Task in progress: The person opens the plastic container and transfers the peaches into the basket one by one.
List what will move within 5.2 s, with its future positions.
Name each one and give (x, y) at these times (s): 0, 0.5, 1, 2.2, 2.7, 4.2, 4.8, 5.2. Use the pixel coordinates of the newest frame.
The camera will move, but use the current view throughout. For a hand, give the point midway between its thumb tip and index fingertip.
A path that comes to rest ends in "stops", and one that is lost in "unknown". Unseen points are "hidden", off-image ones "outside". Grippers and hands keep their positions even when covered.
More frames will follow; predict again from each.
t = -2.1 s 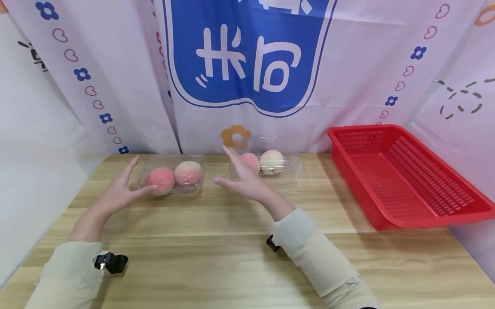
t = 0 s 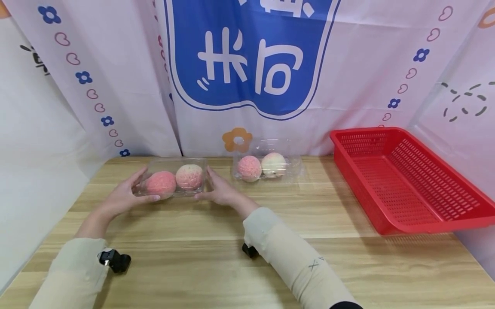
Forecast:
clear plastic clamshell container: (175, 179) (179, 177) (185, 177) (248, 187) (264, 198) (269, 212) (268, 207) (269, 206)
cream and pink peach: (189, 177) (194, 175) (202, 172) (263, 184) (278, 195) (283, 208) stops
pink peach: (162, 185) (166, 183) (171, 181) (231, 194) (248, 205) (254, 216) stops
left hand: (147, 180) (151, 179) (155, 177) (213, 192) (229, 204) (232, 213) (226, 220) (226, 222)
right hand: (196, 179) (201, 178) (210, 176) (274, 191) (290, 202) (295, 211) (237, 216) (234, 219)

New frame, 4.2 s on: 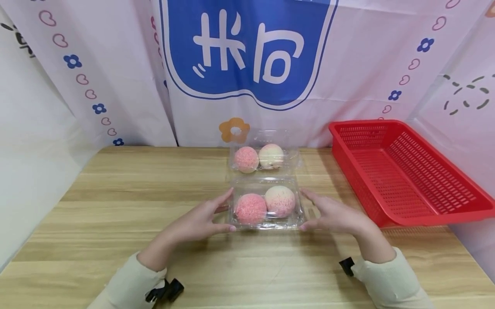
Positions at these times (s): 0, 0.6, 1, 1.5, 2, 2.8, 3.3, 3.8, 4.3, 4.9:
left hand: (228, 206) (222, 212) (222, 215) (222, 215) (221, 216) (222, 215) (222, 211) stops
right hand: (292, 204) (234, 208) (231, 212) (234, 211) (232, 209) (235, 211) (270, 203) (270, 206) (273, 203) (276, 200)

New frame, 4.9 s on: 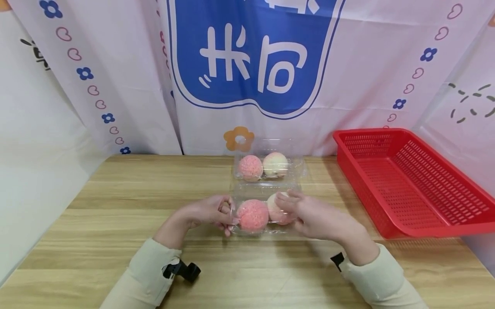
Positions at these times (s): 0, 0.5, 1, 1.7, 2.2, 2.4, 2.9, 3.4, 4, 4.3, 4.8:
clear plastic clamshell container: (268, 210) (268, 209) (268, 205) (268, 202) (268, 198) stops
left hand: (229, 217) (229, 218) (229, 218) (229, 219) (229, 205) stops
right hand: (280, 208) (281, 208) (291, 192) (294, 171) (297, 166) (300, 164) (282, 181) (269, 204) (269, 213) stops

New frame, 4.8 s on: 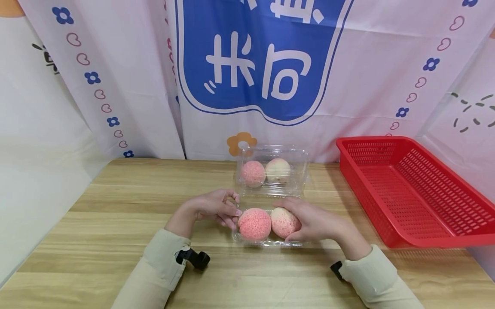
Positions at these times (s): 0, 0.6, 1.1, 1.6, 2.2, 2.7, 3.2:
cream and pink peach: (285, 222) (286, 221) (288, 218) (293, 209) (305, 195) (325, 176) (351, 149)
right hand: (272, 221) (272, 222) (275, 218) (279, 210) (291, 197) (311, 180) (335, 151)

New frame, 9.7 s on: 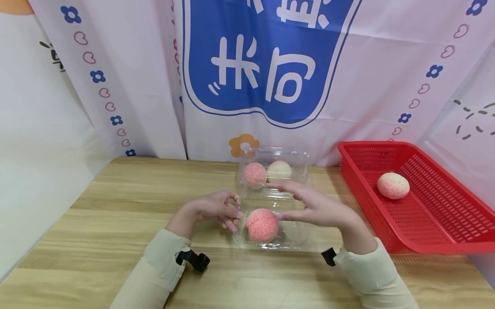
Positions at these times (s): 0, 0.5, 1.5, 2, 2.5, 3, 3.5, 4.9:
pink peach: (262, 226) (262, 226) (264, 228) (264, 229) (265, 229) (267, 229) (273, 223) (300, 196)
right hand: (266, 202) (252, 217) (249, 224) (251, 226) (252, 228) (254, 229) (259, 223) (287, 198)

